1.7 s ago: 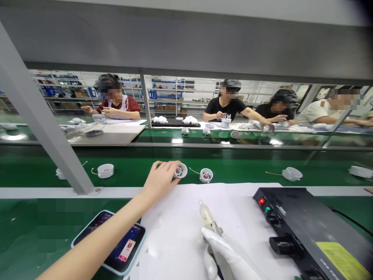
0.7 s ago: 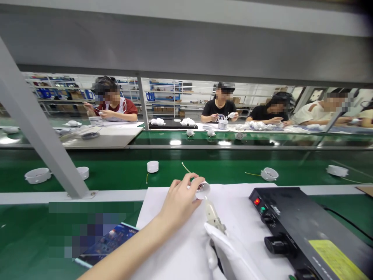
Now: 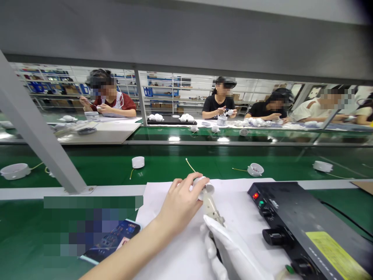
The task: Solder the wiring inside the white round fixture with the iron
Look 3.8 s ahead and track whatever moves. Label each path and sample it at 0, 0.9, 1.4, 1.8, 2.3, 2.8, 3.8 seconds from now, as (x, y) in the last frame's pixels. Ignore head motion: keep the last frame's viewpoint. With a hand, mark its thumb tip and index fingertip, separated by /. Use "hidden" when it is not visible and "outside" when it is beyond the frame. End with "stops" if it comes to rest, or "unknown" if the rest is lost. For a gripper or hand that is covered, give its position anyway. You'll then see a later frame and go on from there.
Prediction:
soldering iron: (213, 215) (214, 214) (223, 210) (230, 207) (238, 204) stops
white round fixture with wire: (205, 187) (186, 167) (168, 162) stops
white round fixture with wire: (255, 169) (255, 169) (255, 169) (238, 161) (244, 167) (241, 170) (236, 166)
left hand: (190, 197)/(206, 183) (182, 174)/(182, 165) (227, 177)/(218, 159) (225, 174)/(224, 163) (229, 181)/(234, 166) (231, 182)/(236, 169) (224, 179)/(229, 165)

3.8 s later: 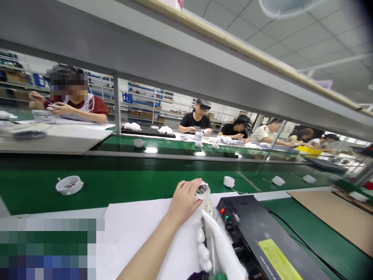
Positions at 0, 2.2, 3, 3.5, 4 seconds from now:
soldering iron: (209, 220) hidden (200, 220) (199, 220) (201, 224)
white round fixture with wire: (202, 190) (91, 189) stops
white round fixture with wire: (229, 181) (190, 192) (197, 195) (196, 196) (190, 192)
left hand: (198, 197)/(203, 183) (184, 200)/(191, 186) (188, 202)/(200, 192) (188, 203)/(199, 191) (188, 200)/(190, 184)

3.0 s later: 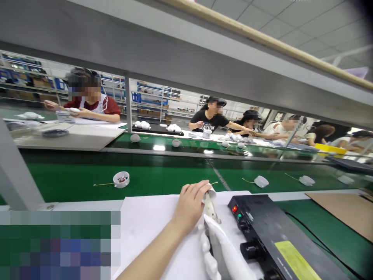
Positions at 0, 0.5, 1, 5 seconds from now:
soldering iron: (211, 216) (210, 216) (212, 219) (220, 211)
white round fixture with wire: (209, 191) (207, 192) (201, 188) (97, 174)
white round fixture with wire: (261, 181) (261, 181) (261, 181) (203, 177)
left hand: (199, 198)/(211, 188) (199, 199)/(210, 188) (198, 196)/(200, 180) (202, 184)/(200, 173)
right hand: (202, 221)/(196, 230) (202, 221)/(196, 230) (204, 221)/(198, 234) (213, 214)/(204, 224)

